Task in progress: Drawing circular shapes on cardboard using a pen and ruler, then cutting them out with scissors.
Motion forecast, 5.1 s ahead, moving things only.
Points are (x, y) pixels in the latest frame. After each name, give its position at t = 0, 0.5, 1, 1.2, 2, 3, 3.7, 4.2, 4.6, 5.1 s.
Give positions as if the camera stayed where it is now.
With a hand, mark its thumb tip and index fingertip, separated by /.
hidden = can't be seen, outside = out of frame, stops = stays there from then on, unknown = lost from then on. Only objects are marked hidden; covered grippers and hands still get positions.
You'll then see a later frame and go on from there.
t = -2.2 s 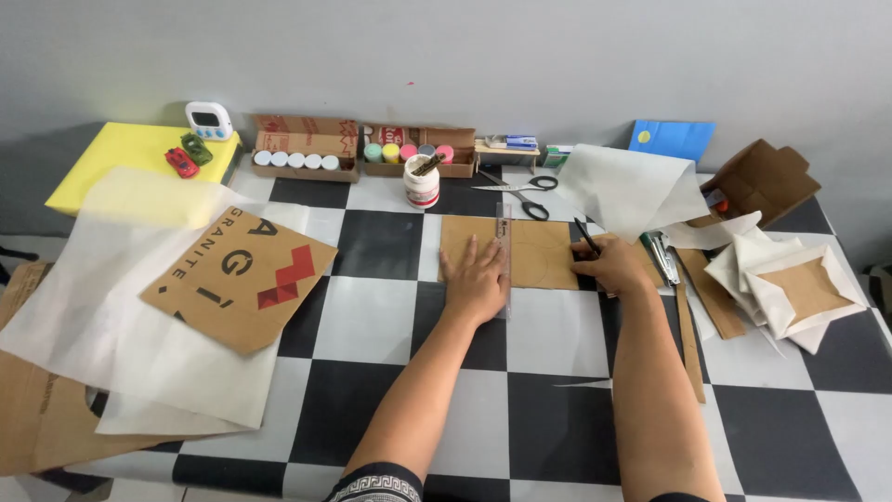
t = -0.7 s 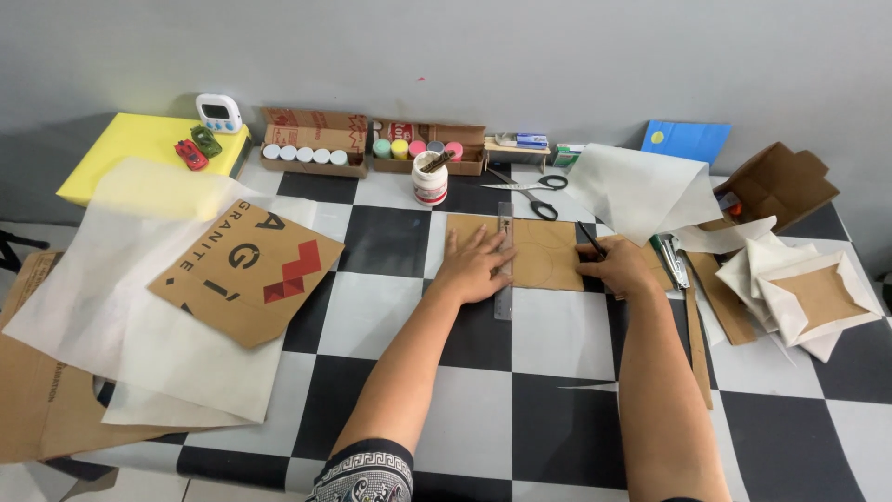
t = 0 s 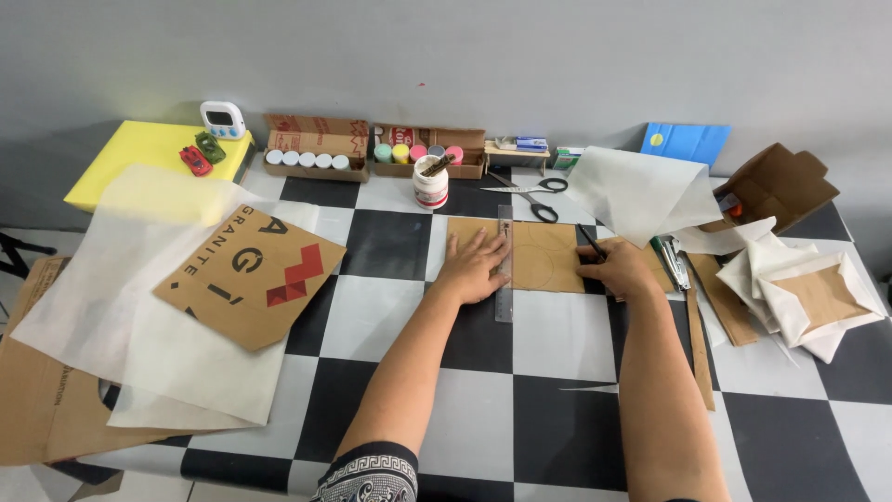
black pen: (594, 244) (593, 244) (584, 248) (580, 245) (559, 219) (550, 231) (550, 236) (554, 244) (548, 238) (555, 252)
right hand: (574, 278)/(576, 256) (574, 275)/(577, 253) (568, 275)/(576, 256) (575, 247)/(581, 253) (551, 220)/(554, 215) (533, 229)/(533, 222) (533, 230)/(533, 225) (534, 242)/(532, 238) (528, 235)/(529, 228) (538, 249)/(531, 242)

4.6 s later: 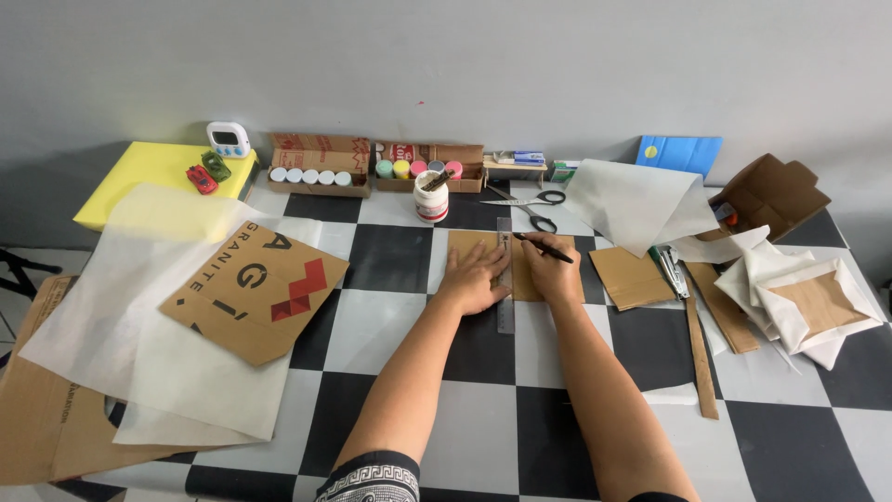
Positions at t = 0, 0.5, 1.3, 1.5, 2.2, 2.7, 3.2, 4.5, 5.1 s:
clear plastic ruler: (505, 276) (505, 275) (505, 274) (506, 274) (506, 275) (505, 274) (507, 275) (416, 239) (416, 239)
black pen: (545, 248) (553, 262) (555, 268) (564, 270) (559, 238) (546, 249) (551, 304) hidden hidden
left hand: (511, 288)/(510, 257) (510, 287)/(510, 257) (510, 288)/(508, 257) (510, 287)/(508, 257) (509, 288)/(509, 257) (509, 287)/(510, 256) (510, 287)/(509, 257) (465, 264)/(446, 254) (462, 262)/(444, 250)
right hand: (525, 245)/(526, 238) (536, 259)/(529, 253) (539, 268)/(530, 264) (544, 277)/(534, 277) (529, 239)/(534, 235) (526, 247)/(525, 239) (534, 304)/(527, 297) (537, 225)/(539, 200) (540, 228)/(532, 210)

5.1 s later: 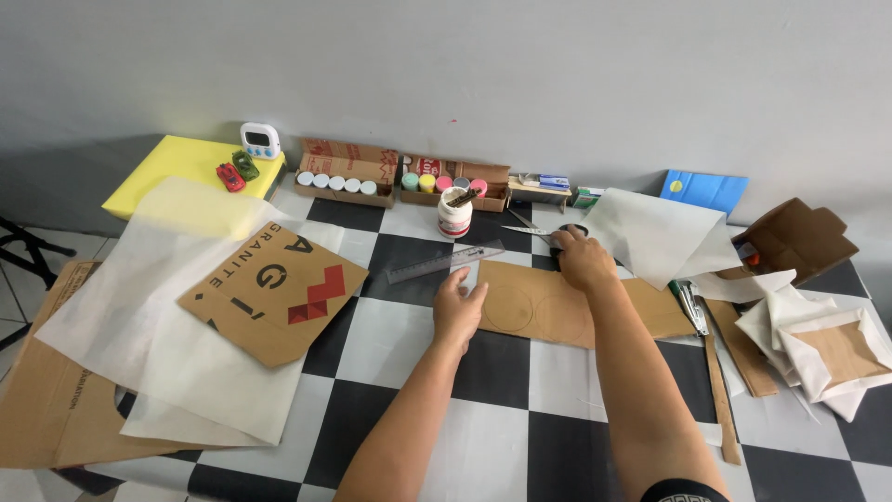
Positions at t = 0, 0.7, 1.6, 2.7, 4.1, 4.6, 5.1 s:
cardboard rectangle with drawn circles: (541, 304) (548, 314) (465, 289) stops
black-handled scissors: (545, 234) (597, 228) (582, 270) (551, 291) stops
small wooden popsicle-stick bench: (539, 190) (539, 190) (539, 190) (552, 205) (552, 207) stops
left hand: (485, 284)/(466, 270) (505, 308)/(498, 290) (412, 292)/(409, 280) (417, 290)/(414, 274) (419, 291)/(416, 273) (419, 298)/(417, 275) (418, 302)/(412, 279)
right hand: (562, 256)/(555, 237) (596, 246)/(621, 235) (578, 308)/(591, 268) (579, 203)/(579, 207) (579, 221)/(581, 223) (576, 238)/(588, 228) (570, 240)/(588, 236)

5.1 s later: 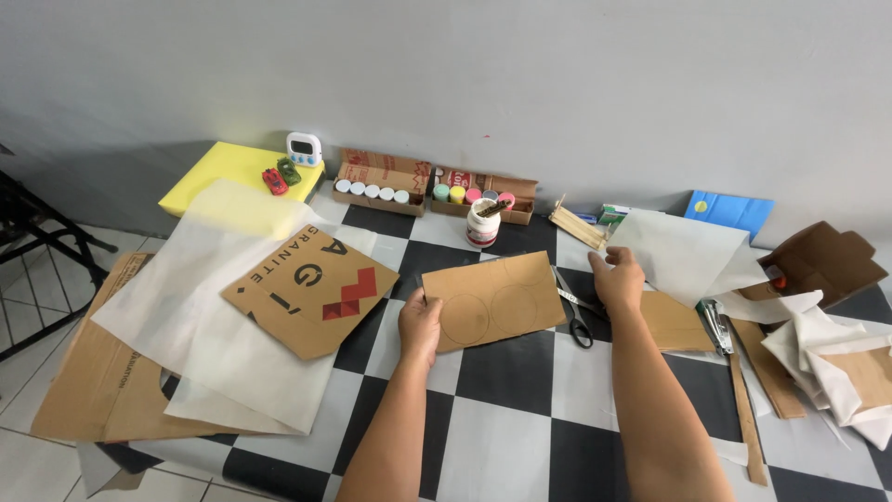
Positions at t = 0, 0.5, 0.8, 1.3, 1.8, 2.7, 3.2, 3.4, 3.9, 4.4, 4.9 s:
cardboard rectangle with drawn circles: (492, 301) (496, 299) (495, 299) (497, 300) (496, 300) (501, 275) (521, 254) (551, 276) stops
black-handled scissors: (573, 301) (573, 301) (573, 301) (573, 301) (573, 301) (600, 324) (586, 345) (581, 344) (574, 346) stops
left hand: (443, 306)/(438, 284) (445, 301)/(442, 280) (445, 302)/(443, 280) (446, 301)/(442, 280) (446, 301)/(442, 281) (447, 293)/(446, 277) (464, 276)/(461, 260) (487, 290)/(477, 272) (509, 314)/(473, 277) stops
right hand: (591, 255)/(609, 252) (613, 227)/(618, 242) (589, 240)/(597, 239) (606, 244)/(611, 233) (610, 250)/(619, 231) (604, 349)/(613, 330) (576, 379)/(575, 354) (568, 364)/(567, 349) (563, 362)/(563, 357) stops

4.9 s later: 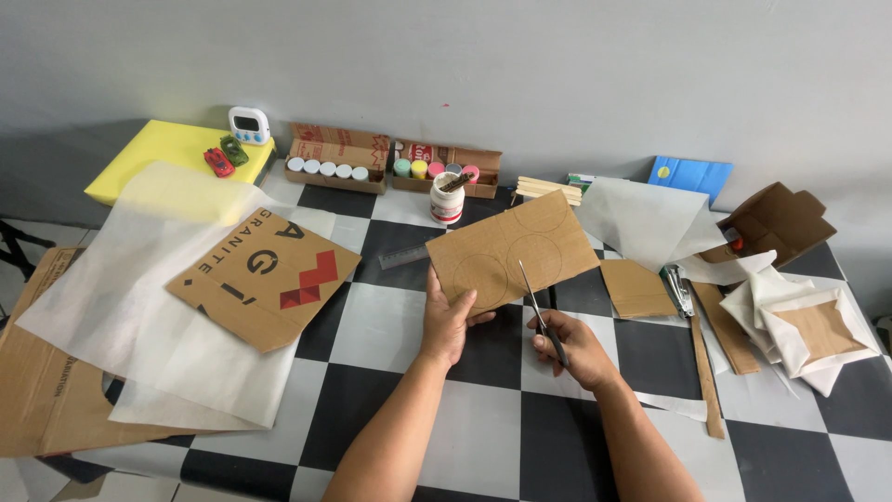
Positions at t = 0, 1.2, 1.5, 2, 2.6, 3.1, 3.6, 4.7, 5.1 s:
left hand: (474, 289)/(435, 251) (473, 288)/(433, 250) (475, 290)/(435, 251) (473, 289)/(435, 250) (474, 288)/(438, 249) (467, 283)/(444, 253) (476, 285)/(453, 256) (475, 286)/(453, 256) (480, 290)/(462, 260)

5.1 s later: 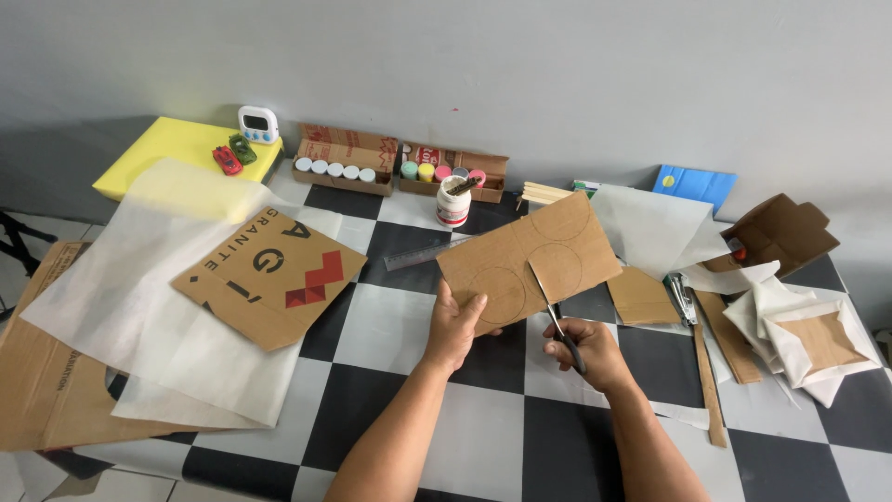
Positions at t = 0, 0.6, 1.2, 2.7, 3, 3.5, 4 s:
cardboard rectangle with drawn circles: (530, 262) (494, 336) (472, 258) (531, 254) stops
black-handled scissors: (553, 319) (549, 364) (580, 315) (550, 317) stops
left hand: (485, 293)/(467, 263) (475, 308)/(473, 312) (458, 279)/(446, 264) (481, 295)/(474, 273) (480, 294)/(475, 273) (479, 294)/(474, 272) (483, 296)/(479, 284)
right hand: (542, 351)/(547, 337) (556, 399)/(551, 375) (568, 355)/(557, 321) (537, 349)/(538, 338) stops

